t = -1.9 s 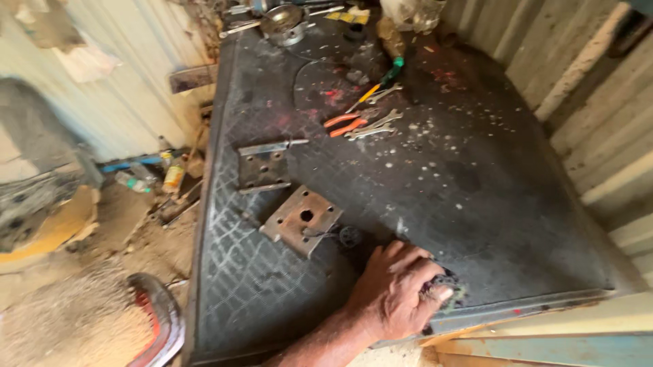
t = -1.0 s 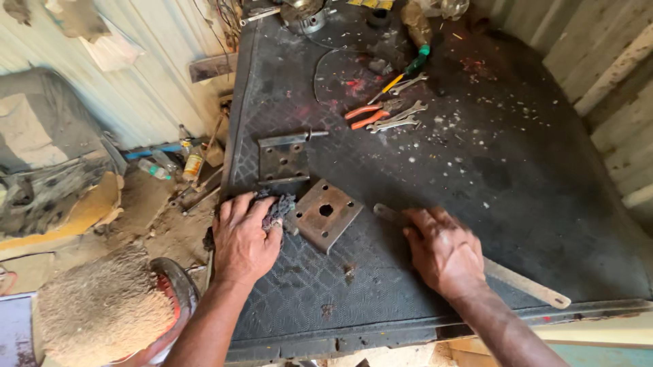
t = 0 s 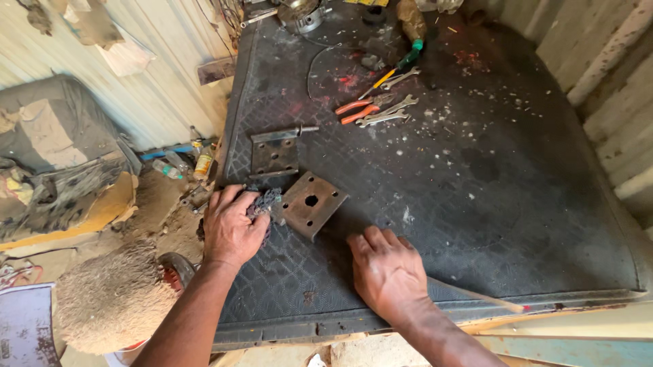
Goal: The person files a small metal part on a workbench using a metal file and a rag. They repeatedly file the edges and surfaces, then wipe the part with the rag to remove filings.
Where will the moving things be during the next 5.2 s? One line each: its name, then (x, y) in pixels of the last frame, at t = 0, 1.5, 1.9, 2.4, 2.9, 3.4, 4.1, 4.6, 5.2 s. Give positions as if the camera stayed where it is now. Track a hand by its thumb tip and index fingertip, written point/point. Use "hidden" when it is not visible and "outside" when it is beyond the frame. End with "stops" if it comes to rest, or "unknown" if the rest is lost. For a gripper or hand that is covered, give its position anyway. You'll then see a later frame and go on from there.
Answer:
dark crumpled rag: (257, 206) (271, 203) (276, 202) (276, 201) (278, 201) (274, 197) (273, 195) (280, 199) (282, 198)
long flat metal file blade: (434, 280) (416, 328) hidden hidden hidden (469, 270) (401, 170) (357, 105) (454, 244)
rusty square hinge plate with large center hole: (311, 203) (311, 203) (311, 203) (311, 203) (311, 203) (311, 203) (315, 206) (313, 218) (319, 234)
left hand: (262, 212)/(257, 196) (280, 208)/(274, 193) (283, 210)/(276, 192) (283, 209)/(276, 193) (285, 210)/(278, 193) (283, 205)/(274, 188) (282, 205)/(271, 187) (290, 208)/(278, 190) (286, 208)/(275, 191)
right hand: (367, 244)/(360, 234) (364, 293)/(357, 277) (404, 220)/(403, 198) (391, 226)/(393, 216) (389, 230)/(381, 213) (406, 215)/(399, 191) (352, 147)/(343, 147) (350, 188)/(344, 186) (407, 232)/(404, 208)

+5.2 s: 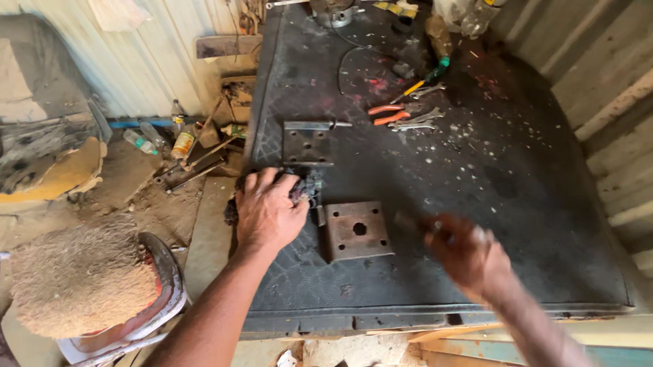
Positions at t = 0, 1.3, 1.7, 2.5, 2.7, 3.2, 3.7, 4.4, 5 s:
dark crumpled rag: (300, 189) (277, 184) (284, 185) stops
long flat metal file blade: (469, 253) hidden hidden (472, 293) (475, 294) (486, 310) (483, 326) (469, 273) (473, 293)
left hand: (303, 199)/(294, 180) (291, 196)/(275, 186) (295, 196)/(279, 189) stops
right hand: (424, 237)/(423, 214) (401, 259)/(383, 237) (415, 251)/(397, 225) (406, 252)/(389, 227) (405, 249)/(389, 232) (416, 272)/(398, 244) (411, 286)/(392, 259) (402, 238)/(387, 222) (415, 260)/(392, 234)

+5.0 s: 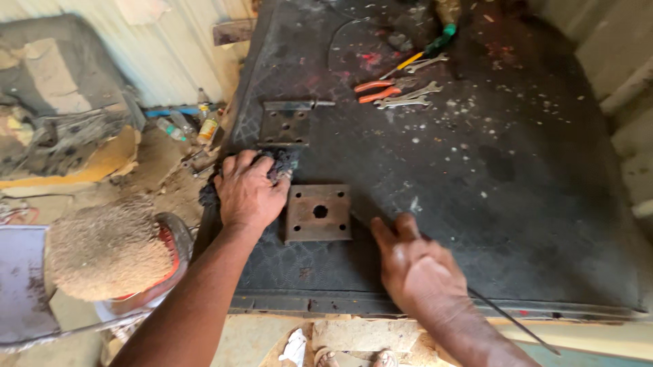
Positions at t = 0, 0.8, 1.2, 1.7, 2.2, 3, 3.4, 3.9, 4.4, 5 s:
dark crumpled rag: (276, 168) (258, 169) (225, 195) (221, 230) (131, 178) (277, 164) (279, 167) (289, 161) stops
long flat metal file blade: (459, 283) (449, 254) (449, 249) (358, 303) (467, 233) (597, 179) (527, 174) (490, 152) (468, 132) (450, 126)
left hand: (283, 178)/(270, 167) (258, 162)/(250, 162) (203, 194)/(217, 188) (241, 219)/(236, 211) (159, 173)/(153, 178) (281, 170)/(261, 152) (285, 175)/(267, 155) (299, 174)/(273, 145) (299, 177)/(276, 150) (299, 176)/(275, 154)
right hand: (398, 246)/(379, 218) (386, 227)/(396, 204) (389, 218)/(403, 200) (273, 275)/(271, 247) (450, 237)/(461, 206) (537, 205)/(526, 201) (461, 222)/(464, 223) (422, 175)/(431, 173) (393, 167)/(401, 162) (373, 170)/(383, 165)

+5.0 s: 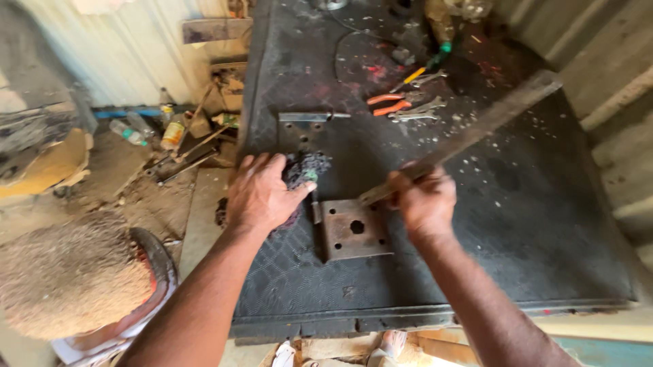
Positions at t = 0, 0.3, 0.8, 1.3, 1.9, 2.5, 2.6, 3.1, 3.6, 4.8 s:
dark crumpled rag: (301, 173) (304, 171) (302, 171) (300, 171) (301, 170) (303, 169) (299, 164) (300, 162) (306, 162) (311, 160)
long flat metal file blade: (461, 140) (446, 132) (444, 136) (428, 153) (509, 184) (500, 152) (463, 149) (357, 113) (322, 113) (452, 328)
left hand: (311, 188)/(284, 166) (312, 187)/(285, 164) (313, 187)/(285, 161) (312, 186)/(285, 161) (313, 185)/(286, 160) (314, 181)/(287, 157) (311, 178)/(283, 158) (314, 177)/(285, 158) (327, 184)/(292, 156) (329, 181)/(293, 152)
right hand: (385, 181)/(395, 176) (372, 180)/(378, 176) (372, 194)/(378, 186) (376, 204)/(381, 198) (416, 219)/(423, 213) (411, 184)/(419, 179) (399, 179)/(407, 175) (333, 175)/(335, 173) (329, 188)/(339, 182) (381, 285)/(378, 278)

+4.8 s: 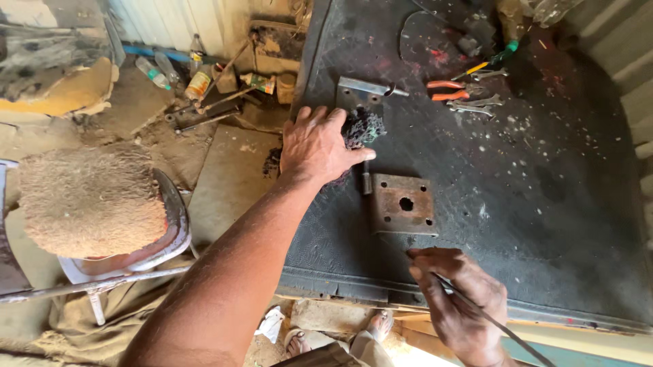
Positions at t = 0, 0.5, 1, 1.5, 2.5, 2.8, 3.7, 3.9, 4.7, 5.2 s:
dark crumpled rag: (357, 133) (356, 131) (350, 128) (344, 144) (342, 139) (338, 139) (333, 139) stops
long flat metal file blade: (485, 316) (438, 311) (546, 299) (532, 285) (567, 255) (521, 205) (507, 177) (508, 169) (506, 155) (501, 156)
left hand: (372, 157)/(340, 121) (369, 155)/(339, 119) (364, 149)/(334, 121) (358, 152)/(335, 133) (344, 156)/(329, 129) (341, 152)/(326, 128) (343, 152)/(321, 130) (352, 159)/(321, 130) (352, 166)/(319, 133) (353, 167)/(321, 131)
right hand: (416, 265)/(416, 257) (395, 262)/(393, 253) (471, 265)/(473, 257) (435, 248)/(436, 239) (479, 225)/(468, 229) (449, 206)/(446, 202) (442, 200)/(435, 194) (442, 193)/(435, 189) (430, 194)/(423, 187) (430, 195)/(424, 190)

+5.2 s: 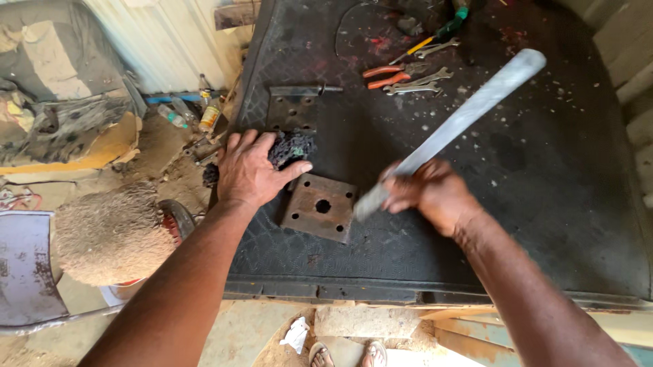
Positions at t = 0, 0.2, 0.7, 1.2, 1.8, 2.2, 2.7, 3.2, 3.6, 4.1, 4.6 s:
dark crumpled rag: (287, 150) (288, 149) (291, 146) (291, 150) (291, 148) (291, 146) (290, 146) (280, 143) (337, 213) (365, 190) (346, 123)
long flat metal file blade: (451, 131) (432, 144) (433, 136) (426, 117) (407, 98) (390, 105) (437, 169) (525, 250) (529, 234) (503, 251) (529, 243)
rusty square hinge plate with large center hole: (321, 207) (321, 207) (321, 207) (321, 207) (321, 207) (321, 207) (321, 207) (321, 207) (328, 213) (333, 219) (335, 199)
left hand: (309, 169)/(276, 140) (310, 170)/(278, 141) (302, 155)/(278, 141) (312, 166)/(282, 140) (299, 155)/(277, 139) (296, 156)/(278, 137) (292, 155)/(275, 138) (280, 140)/(268, 140) (336, 234)/(346, 187) (362, 202)/(359, 177) (362, 123)/(341, 123)
right hand: (385, 184)/(382, 180) (384, 187)/(379, 184) (379, 171)/(376, 168) (367, 164)/(365, 161) (346, 151)/(344, 150) (330, 164)/(329, 164) (397, 166)/(385, 163) (489, 176)/(492, 161) (487, 179)/(490, 161) (479, 188)/(480, 169) (505, 176)/(508, 158)

